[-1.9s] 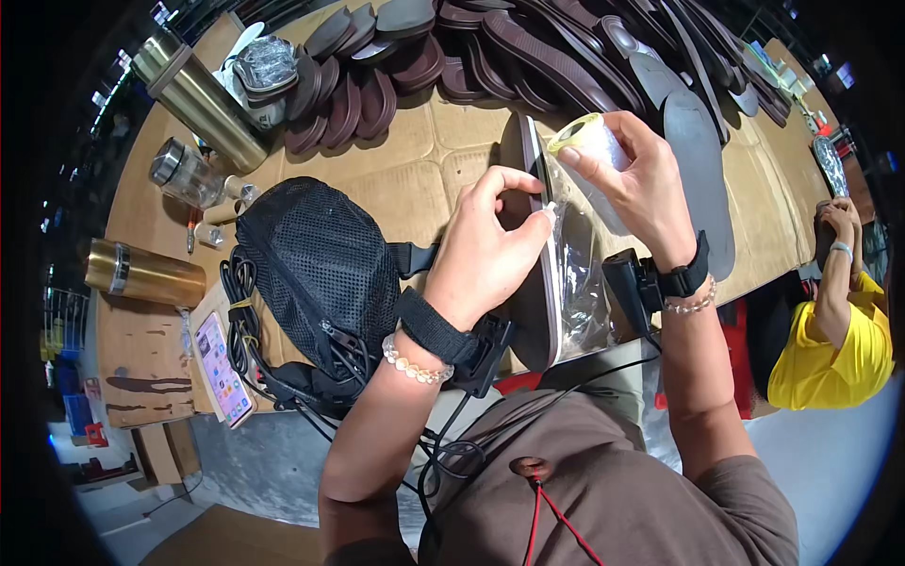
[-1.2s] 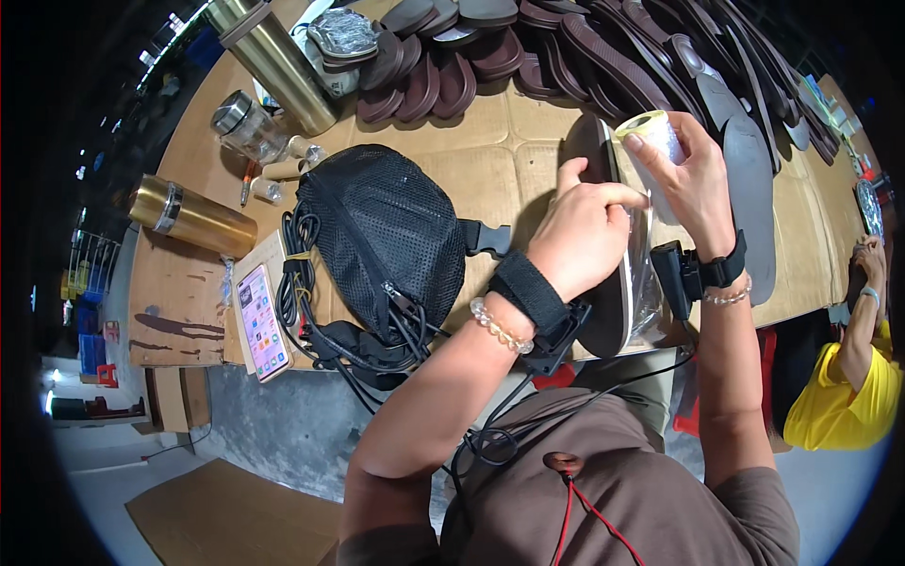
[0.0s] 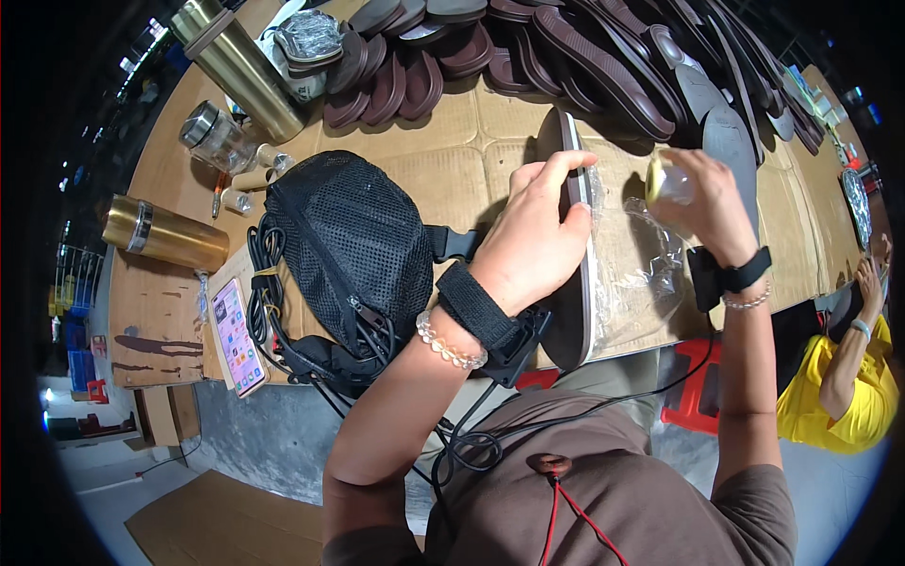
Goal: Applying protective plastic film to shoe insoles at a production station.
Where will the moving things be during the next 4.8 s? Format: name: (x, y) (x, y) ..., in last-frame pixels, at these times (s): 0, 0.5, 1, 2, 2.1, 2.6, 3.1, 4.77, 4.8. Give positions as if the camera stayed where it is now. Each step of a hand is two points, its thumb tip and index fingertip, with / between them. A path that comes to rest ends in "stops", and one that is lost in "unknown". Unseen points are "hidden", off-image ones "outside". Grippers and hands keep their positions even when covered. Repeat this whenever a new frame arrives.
dark brown shoe insole: (571, 241) (583, 236) (579, 235) (606, 225) (607, 228) (600, 240) (596, 239) (547, 242) (546, 242)
plastic film roll with yellow core: (673, 181) (638, 252) (685, 306) (639, 165) (639, 167) (629, 165) (628, 165) (676, 171) (682, 172)
black mesh waist bag: (349, 248) (349, 248) (349, 248) (349, 248) (349, 248) (356, 239) (347, 235) (336, 226) (336, 226)
clear plastic film sheet: (636, 262) (620, 288) (651, 304) hidden hidden (672, 277) (672, 277) (549, 277) (547, 277)
left hand: (575, 209)/(584, 160) (595, 204)/(578, 159) (598, 209)/(580, 167) (622, 270)/(585, 200) (585, 318)/(561, 235) (485, 360)/(495, 327) (472, 353)/(464, 297) (557, 168)/(514, 124) (552, 168)/(512, 127)
right hand: (658, 207)/(666, 153) (632, 270)/(633, 173) (719, 254)/(718, 247) (632, 167)/(634, 132) (629, 169)/(628, 133) (624, 177)/(625, 142) (621, 175)/(625, 140) (630, 161)/(635, 134) (634, 159)/(636, 136)

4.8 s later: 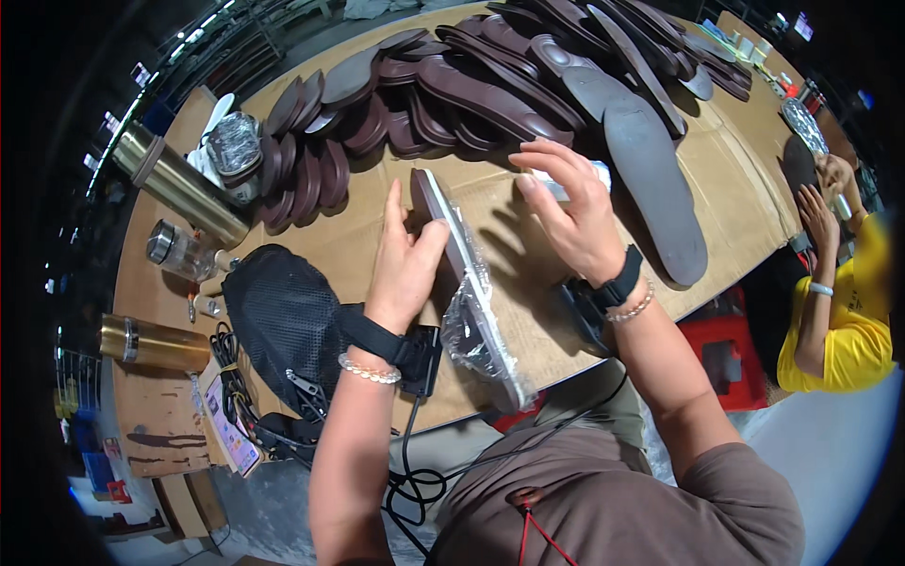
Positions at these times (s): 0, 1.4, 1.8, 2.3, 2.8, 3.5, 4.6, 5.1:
clear plastic film sheet: (477, 323) (487, 312) (476, 308) (474, 311) (487, 313) (499, 317) (515, 318) (515, 330)
left hand: (448, 222)/(412, 191) (442, 227)/(411, 189) (436, 222)/(414, 188) (437, 227)/(409, 191) (444, 224)/(410, 188) (439, 230)/(404, 194) (435, 231)/(389, 193) (431, 237)/(431, 201)

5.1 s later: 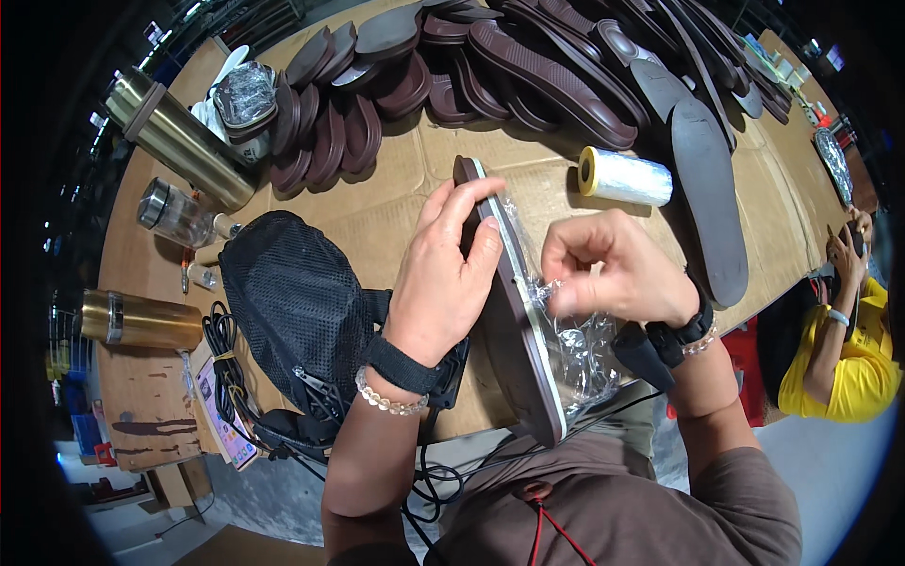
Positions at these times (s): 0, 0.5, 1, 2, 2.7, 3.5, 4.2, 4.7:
dark brown shoe insole: (512, 300) (503, 301) (507, 301) (506, 304) (500, 301) (557, 259) (582, 271) (572, 275)
clear plastic film sheet: (573, 340) (570, 341) (569, 341) (562, 330) (558, 330) (570, 262) (594, 272) (584, 268)
left hand: (483, 222)/(485, 180) (486, 229)/(490, 229) (490, 258)/(485, 242) (505, 302)/(485, 242) (500, 249)/(476, 242) (461, 275)/(428, 210) (540, 277)/(497, 225) (513, 243)/(500, 237)
right hand: (533, 292)/(564, 290) (546, 304)/(572, 299) (536, 302)/(546, 303) (515, 238)/(525, 259) (537, 195)/(532, 242) (665, 294)/(664, 293) (684, 277)/(675, 253) (549, 326)/(568, 298)

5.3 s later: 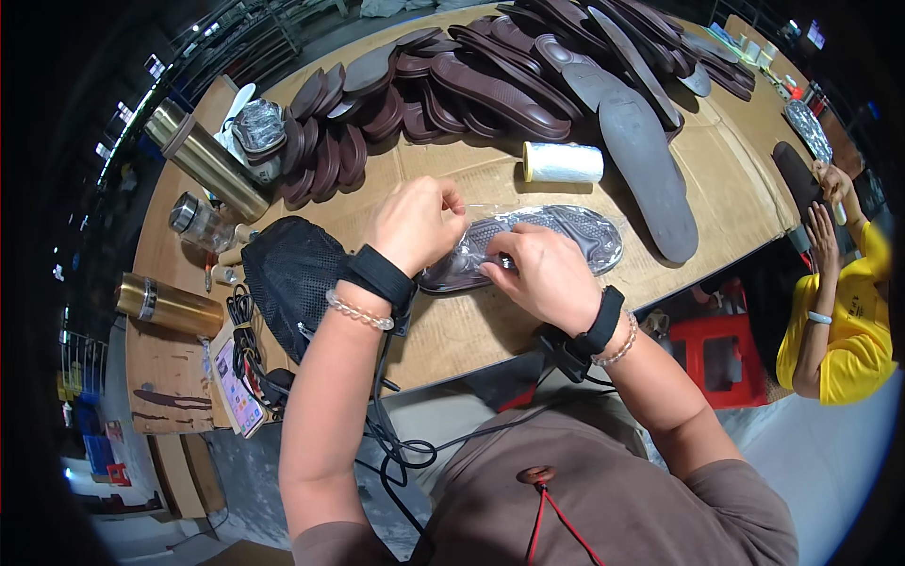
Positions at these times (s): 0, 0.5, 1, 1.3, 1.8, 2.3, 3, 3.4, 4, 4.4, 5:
left hand: (467, 216)/(447, 207) (459, 287)/(421, 212) (459, 286)/(434, 229) (459, 287)/(440, 234) (459, 294)/(443, 237) (461, 293)/(446, 234) (469, 294)/(449, 234) (472, 295)/(451, 233) (469, 295)/(448, 235) stops
right hand: (488, 265)/(504, 254) (471, 247)/(481, 239) (497, 240)/(512, 240) (492, 246)/(503, 244) (534, 226)/(533, 230) (498, 264)/(491, 272) (500, 285)/(515, 275) (503, 270)/(511, 269) (528, 230)/(537, 227) (540, 213)/(551, 214) (590, 222)/(590, 210)

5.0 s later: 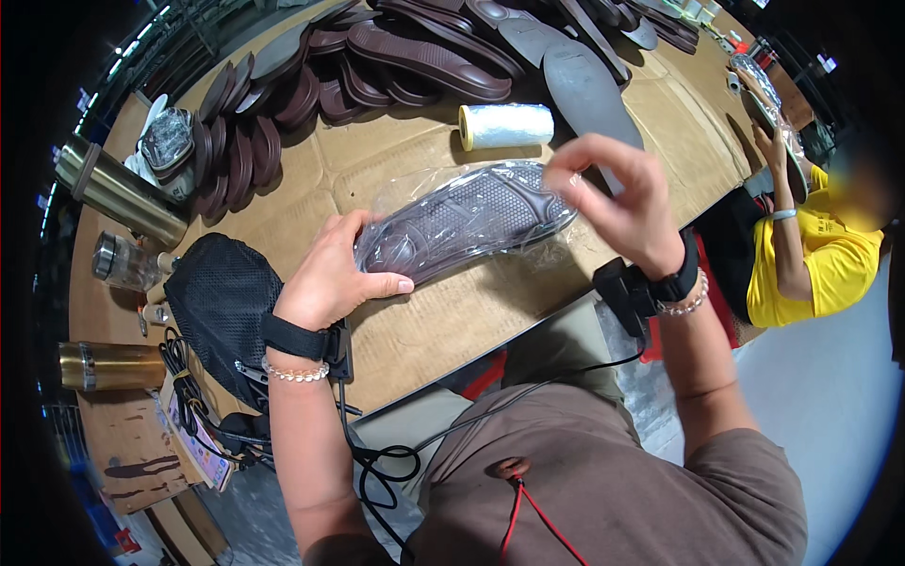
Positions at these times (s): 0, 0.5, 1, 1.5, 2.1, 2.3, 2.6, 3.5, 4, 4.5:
clear plastic film sheet: (478, 216) (472, 214) (478, 219) (497, 220) (479, 215) (481, 221) (483, 218) (483, 218) (482, 220) (496, 218)
left hand: (411, 291)/(376, 220) (402, 288)/(374, 216) (401, 294)/(382, 216) (468, 232)/(491, 193) (453, 231)/(456, 221) (453, 225)/(451, 219) (450, 222)/(447, 217) (465, 218)/(462, 219) (457, 213)/(456, 215) (491, 220)/(475, 207)
right hand: (550, 189)/(547, 175) (553, 259)/(529, 255) (534, 219)/(535, 211) (534, 224)/(527, 206) (482, 251)/(506, 225) (500, 223)/(516, 219) (504, 219)/(533, 204) (485, 238)/(502, 223) (504, 221)/(512, 215) (509, 213)/(528, 198)

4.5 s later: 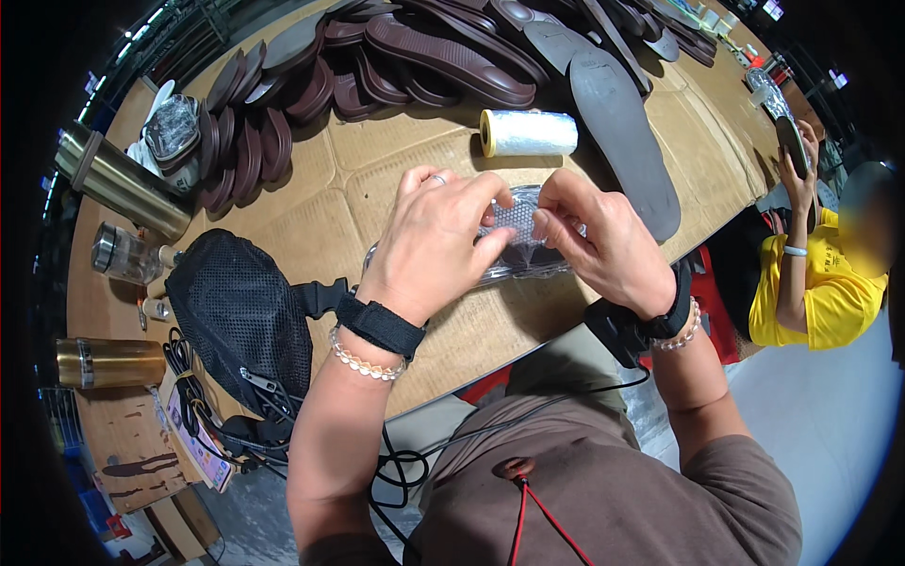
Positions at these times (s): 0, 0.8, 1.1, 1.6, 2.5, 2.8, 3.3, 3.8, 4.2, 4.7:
clear plastic film sheet: (516, 231) (512, 227) (537, 232) (534, 225) (532, 225) (533, 227) (527, 221) (521, 219) (534, 226) (557, 235)
left hand: (511, 233)/(494, 218) (528, 235)/(510, 209) (543, 265)/(536, 220) (534, 266)/(517, 262) (525, 252)/(511, 256) (525, 250)/(512, 252) (527, 254)/(524, 249) (545, 262)/(542, 251) (548, 268)/(551, 250) (546, 243)/(540, 241)
right hand: (530, 227)/(549, 212) (555, 239)/(559, 226) (555, 245)/(553, 225) (629, 236)/(595, 218) (615, 196)/(605, 186) (577, 210)/(581, 199) (565, 249)/(570, 236) (586, 264)/(592, 233) (588, 257)/(602, 253) (586, 257)/(600, 253)

